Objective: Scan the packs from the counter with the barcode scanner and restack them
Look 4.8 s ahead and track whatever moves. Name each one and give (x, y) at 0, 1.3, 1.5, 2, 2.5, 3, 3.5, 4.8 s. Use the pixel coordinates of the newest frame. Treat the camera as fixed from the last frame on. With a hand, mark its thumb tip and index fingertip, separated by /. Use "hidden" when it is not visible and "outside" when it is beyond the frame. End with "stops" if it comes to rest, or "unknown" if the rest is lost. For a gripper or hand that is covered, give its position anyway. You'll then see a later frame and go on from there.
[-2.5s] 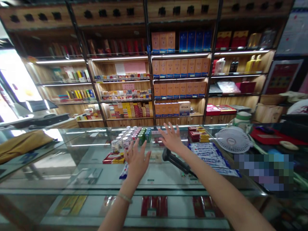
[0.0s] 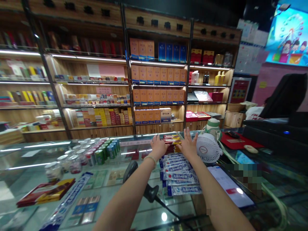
red and yellow chocolate pack: (172, 139) (138, 143) (141, 145) (141, 147) (139, 151) (130, 157) (138, 162) (130, 149)
left hand: (169, 144)/(164, 142) (129, 153)/(126, 142) (130, 155)/(127, 143) (133, 158)/(130, 142) (135, 158)/(132, 144) (132, 158)/(130, 145) (140, 168)/(138, 151) (124, 158)/(123, 144)
right hand: (178, 143)/(181, 141) (148, 146)/(150, 144) (148, 146)/(149, 147) (148, 147)/(148, 149) (141, 151)/(143, 154) (140, 154)/(135, 154) (142, 155)/(142, 154) (138, 163)/(145, 152)

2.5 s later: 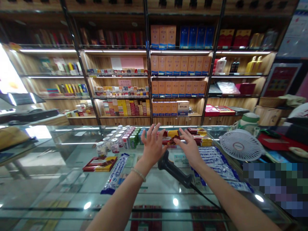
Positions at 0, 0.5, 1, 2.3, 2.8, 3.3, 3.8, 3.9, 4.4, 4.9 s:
red and yellow chocolate pack: (171, 138) (163, 142) (170, 147) (161, 135) (160, 137) (157, 135) stops
black barcode scanner: (174, 171) (174, 171) (174, 171) (174, 171) (168, 165) (178, 154) (175, 155) (171, 158) (165, 165) (171, 171)
left hand: (167, 143)/(164, 131) (165, 143)/(163, 131) (173, 153)/(171, 138) (156, 142)/(156, 130) (154, 144)/(154, 131) stops
right hand: (174, 138)/(174, 141) (177, 140)/(168, 140) (175, 141)/(172, 141) (170, 148)/(174, 139) (166, 172)/(172, 161) (175, 162)/(176, 159) (174, 164)/(177, 159) (172, 165)/(176, 161) (166, 171)/(170, 163) (162, 173)/(169, 163)

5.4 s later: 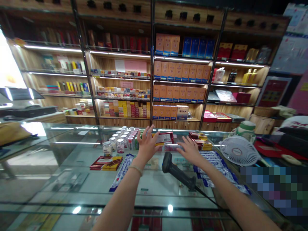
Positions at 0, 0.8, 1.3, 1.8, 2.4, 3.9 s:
red and yellow chocolate pack: (164, 138) (172, 139) (176, 142) (184, 142) (179, 143) (174, 138)
left hand: (160, 146)/(159, 134) (168, 148)/(165, 135) (170, 150)/(169, 135) (169, 142)/(168, 137) (174, 144)/(172, 146) (161, 144)/(162, 131)
right hand: (177, 149)/(177, 145) (176, 147)/(177, 141) (175, 153)/(176, 136) (179, 148)/(183, 135) (177, 149)/(178, 137) (180, 144)/(182, 132)

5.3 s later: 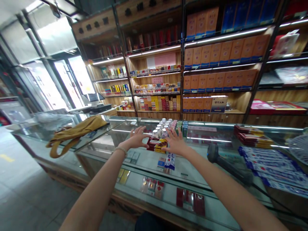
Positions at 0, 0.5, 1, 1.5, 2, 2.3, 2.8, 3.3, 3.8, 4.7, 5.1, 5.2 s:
red and yellow chocolate pack: (249, 131) (249, 131) (249, 131) (249, 131) (249, 131) (249, 131) (249, 131) (249, 131) (248, 125) (243, 122) (230, 117) (226, 117)
left hand: (147, 147)/(151, 137) (149, 149)/(151, 141) (150, 146)/(149, 134) (163, 138)/(163, 127) (188, 134)/(187, 124) (205, 133)/(204, 123) (226, 128)/(221, 119) (245, 128)/(238, 118) (251, 134)/(238, 128) (241, 126)/(233, 121) (225, 121)/(219, 116) (221, 122)/(215, 116)
right hand: (161, 148)/(165, 140) (161, 150)/(165, 142) (162, 147)/(164, 135) (175, 141)/(174, 130) (205, 136)/(204, 127) (224, 136)/(223, 127) (245, 129)/(246, 121) (260, 134)/(263, 124) (263, 137)/(268, 131) (262, 128)/(261, 125) (247, 122)/(246, 124) (242, 122)/(240, 124)

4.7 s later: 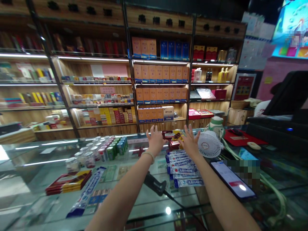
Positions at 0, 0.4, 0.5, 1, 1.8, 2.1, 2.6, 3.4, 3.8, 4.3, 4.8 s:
red and yellow chocolate pack: (171, 135) (159, 132) (156, 133) (148, 139) (144, 145) (142, 145) (152, 157) (149, 147) (148, 148) (147, 148) (143, 147)
left hand: (166, 140)/(162, 135) (151, 139)/(147, 134) (147, 140)/(143, 135) (139, 147)/(136, 141) (142, 151)/(138, 139) (139, 150)/(136, 138) (150, 161)/(150, 144) (144, 157)/(136, 136) (143, 158)/(140, 141) (142, 158)/(140, 143) (138, 156)/(135, 142)
right hand: (180, 139)/(180, 136) (168, 136)/(169, 138) (164, 137)/(165, 138) (156, 143)/(156, 146) (146, 152)/(148, 152) (152, 150)/(148, 146) (153, 157)/(151, 142) (156, 152)/(158, 141) (155, 153)/(156, 143) (153, 153)/(154, 141) (142, 171)/(147, 149)

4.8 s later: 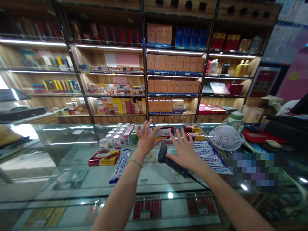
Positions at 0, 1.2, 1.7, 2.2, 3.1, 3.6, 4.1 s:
black barcode scanner: (171, 163) (177, 147) (178, 149) (172, 151) (166, 157) (171, 163) (171, 163)
right hand: (167, 152)/(170, 134) (174, 155)/(175, 153) (173, 157)/(177, 153) (170, 159)/(173, 155) (164, 163)/(170, 156) (165, 153)/(169, 143) (171, 140)/(172, 129)

